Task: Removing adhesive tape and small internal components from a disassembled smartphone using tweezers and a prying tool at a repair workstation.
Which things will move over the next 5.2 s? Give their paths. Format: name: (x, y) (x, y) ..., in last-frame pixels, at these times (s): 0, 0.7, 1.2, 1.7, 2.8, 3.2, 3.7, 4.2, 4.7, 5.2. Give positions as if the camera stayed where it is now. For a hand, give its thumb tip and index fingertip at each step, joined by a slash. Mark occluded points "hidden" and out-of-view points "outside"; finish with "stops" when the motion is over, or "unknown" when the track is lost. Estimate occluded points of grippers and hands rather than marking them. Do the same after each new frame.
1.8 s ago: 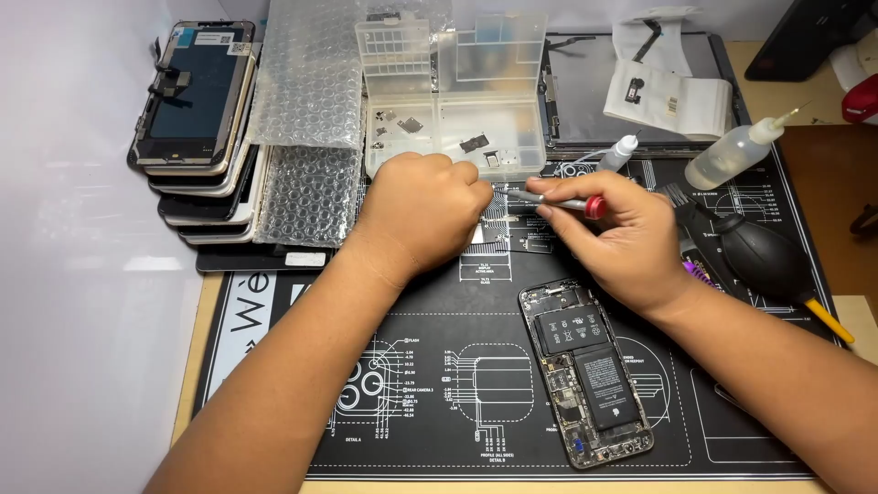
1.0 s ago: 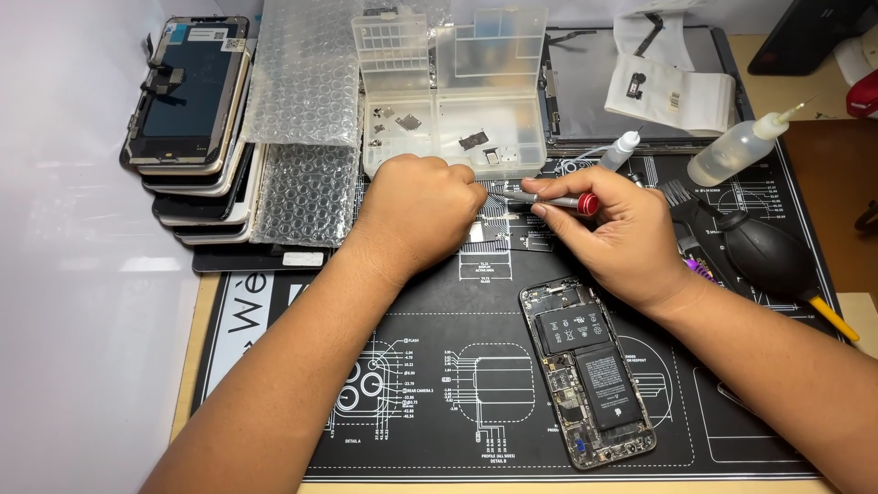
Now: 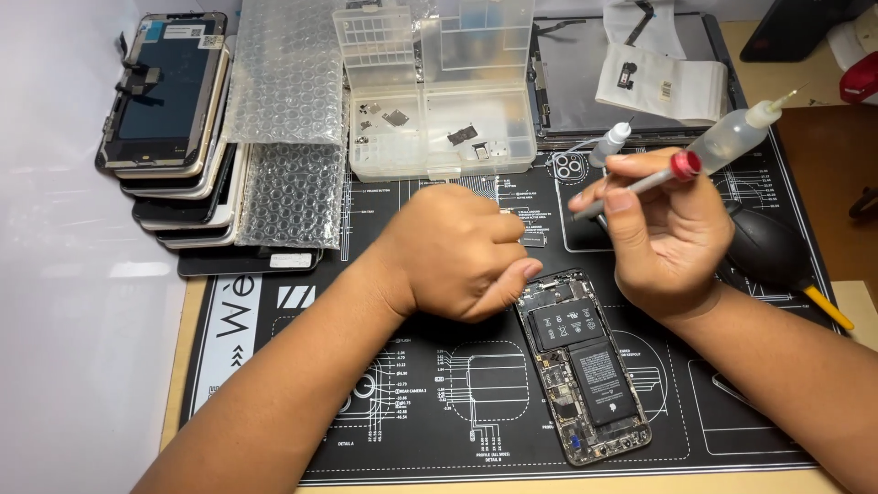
red-capped precision screwdriver: (637, 187) (594, 222) (642, 168) (648, 242) (662, 279) stops
black rubber air blower with yellow nozzle: (768, 250) (768, 250) (768, 250) hidden hidden (792, 251) (793, 227) (785, 168) (802, 158) (802, 158)
left hand: (538, 264)/(495, 270) (522, 293)/(518, 278) (534, 260)/(500, 274) (531, 291)/(509, 277) stops
right hand: (616, 190)/(615, 169) (571, 225)/(587, 170) (623, 170)/(661, 102) (663, 264)/(670, 255) (725, 262)/(766, 270) (747, 239)/(748, 223) (748, 238)/(818, 237) (748, 191)/(824, 183) (797, 238)/(771, 256) (784, 235)/(756, 252)

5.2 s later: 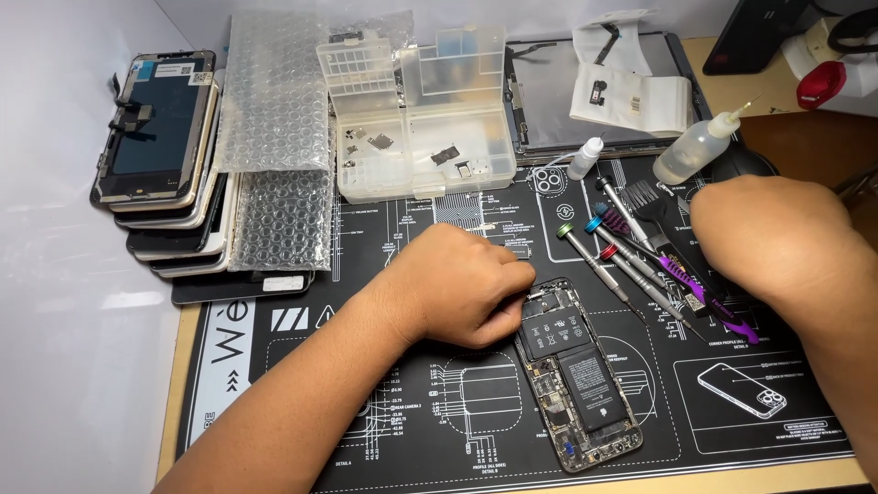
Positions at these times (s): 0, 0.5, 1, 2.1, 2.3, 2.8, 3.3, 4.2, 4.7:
opened smartphone with exposed battery: (578, 376) (578, 376) (578, 376) (587, 356) (586, 355) (568, 329) (560, 322) stops
long black tweezers: hidden hidden (606, 212) (662, 211) (672, 211) (686, 207) (678, 222) (651, 211) (644, 201)
left hand: (513, 301)/(498, 295) (513, 301)/(496, 294) (521, 285)/(505, 286) (558, 254)/(557, 272) (539, 219)/(535, 266) (582, 296)/(569, 272) (572, 285)/(557, 269) (557, 277)/(553, 260) (558, 279)/(551, 266)
right hand: (753, 236)/(731, 253) (665, 235)/(687, 228) (567, 238)/(560, 227) (600, 214)/(611, 204) (609, 210)/(615, 206) (623, 201)/(630, 195) (617, 218)/(627, 217) (591, 216)/(598, 204) (600, 213)/(616, 186)

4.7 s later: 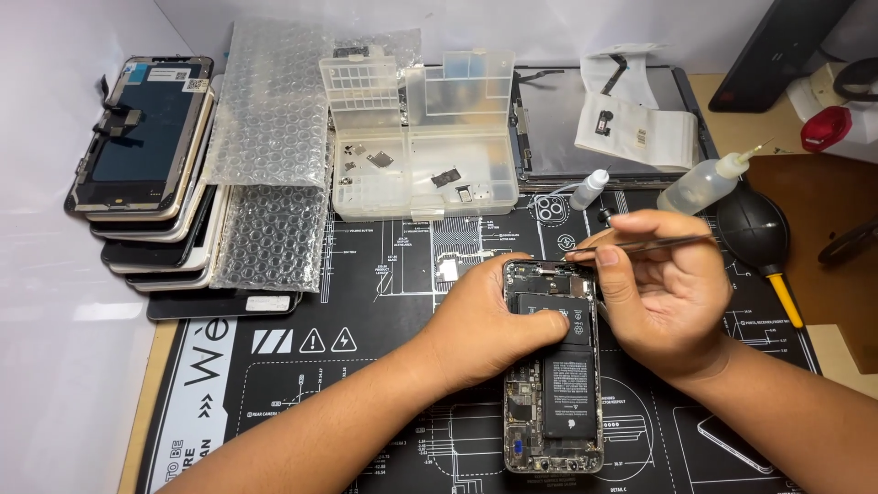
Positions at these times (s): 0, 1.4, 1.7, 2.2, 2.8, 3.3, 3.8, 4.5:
long black tweezers: (652, 244) (669, 271) (660, 272) (674, 247) (644, 283) (639, 270) (638, 234) (668, 261)
left hand: (558, 319)/(551, 304) (562, 326)/(543, 311) (562, 329)/(543, 309) (563, 334)/(545, 312) (557, 333)/(535, 315) (560, 337)/(543, 317) (562, 341)/(540, 320) (556, 328)/(541, 312)
right hand: (605, 253)/(623, 225) (600, 267)/(620, 261) (588, 271)/(610, 260) (604, 254)/(622, 247) (576, 280)/(592, 268) (575, 273)/(586, 262) (581, 255)/(593, 242) (600, 257)/(619, 251)

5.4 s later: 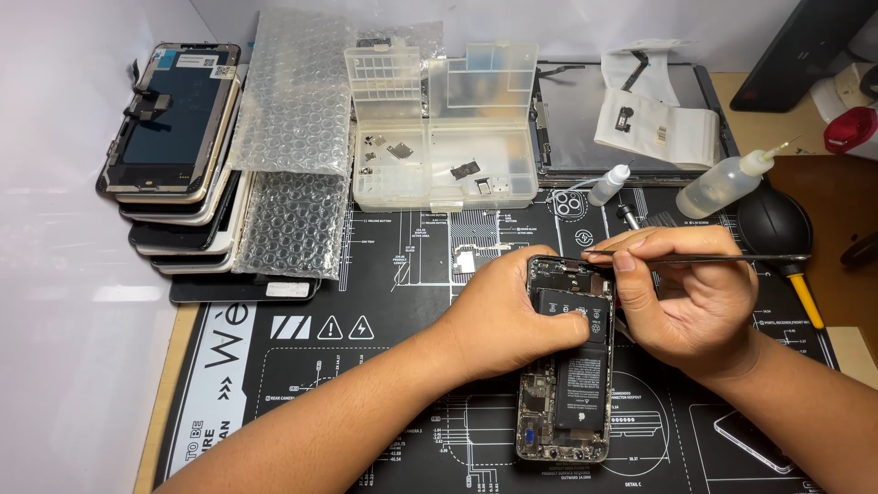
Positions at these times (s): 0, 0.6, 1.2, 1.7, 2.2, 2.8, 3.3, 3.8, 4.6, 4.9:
long black tweezers: (694, 257) (674, 237) (694, 235) (695, 258) (693, 264) (692, 269) (696, 243) (704, 262) (708, 275) (709, 273)
left hand: (579, 321)/(560, 304) (576, 315)/(570, 295) (578, 315)/(569, 296) (577, 315)/(567, 296) (577, 315)/(568, 292) (577, 310)/(569, 290) (579, 315)/(556, 295) (580, 318)/(561, 298) (600, 303)/(582, 284) (599, 305)/(578, 289)
right hand: (620, 256)/(641, 250) (606, 246)/(614, 240) (622, 244)/(637, 235) (619, 255)/(638, 247) (619, 258)/(633, 250) (636, 266)/(637, 253) (641, 247)/(642, 239) (645, 259)/(651, 250) (648, 269)/(656, 255) (650, 267)/(655, 255)

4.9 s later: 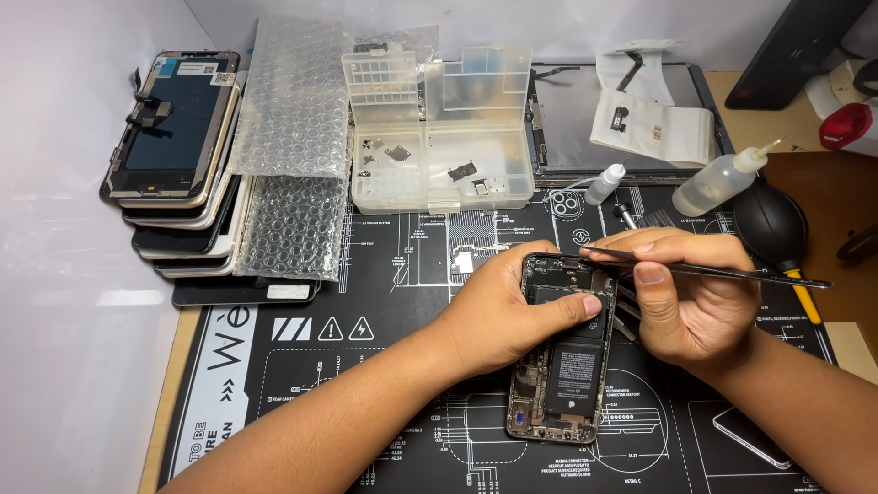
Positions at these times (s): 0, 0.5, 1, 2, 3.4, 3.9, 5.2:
long black tweezers: (700, 269) (703, 266) (702, 268) (708, 267) (680, 189) (680, 210) (693, 262)
left hand: (593, 303)/(574, 287) (546, 234)/(583, 285) (593, 302)/(569, 289) (582, 296)/(573, 269) (586, 298)/(578, 272) stops
right hand: (642, 264)/(647, 252) (643, 260)/(648, 249) (641, 264)/(644, 251) (648, 261)/(660, 247) (625, 216)/(669, 138) (618, 245)/(689, 153) (618, 264)/(650, 245)

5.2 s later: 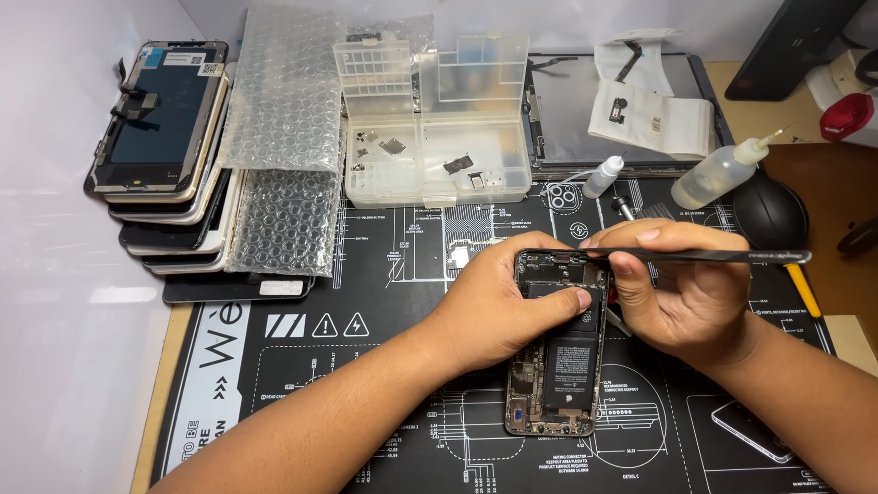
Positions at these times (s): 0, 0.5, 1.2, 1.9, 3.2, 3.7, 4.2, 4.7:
long black tweezers: (694, 255) (691, 243) (694, 234) (688, 240) (688, 230) (667, 206) (657, 190) (664, 223)
left hand: (585, 297)/(578, 268) (583, 295)/(578, 267) (584, 295)/(577, 267) (582, 294)/(577, 268) (580, 294)/(570, 273) stops
right hand: (617, 257)/(650, 238) (617, 254)/(646, 236) (622, 247)/(654, 230) (616, 252)/(647, 233) (619, 248)/(645, 224) (610, 236)/(626, 208) (609, 215)/(623, 192) (600, 248)/(629, 222)

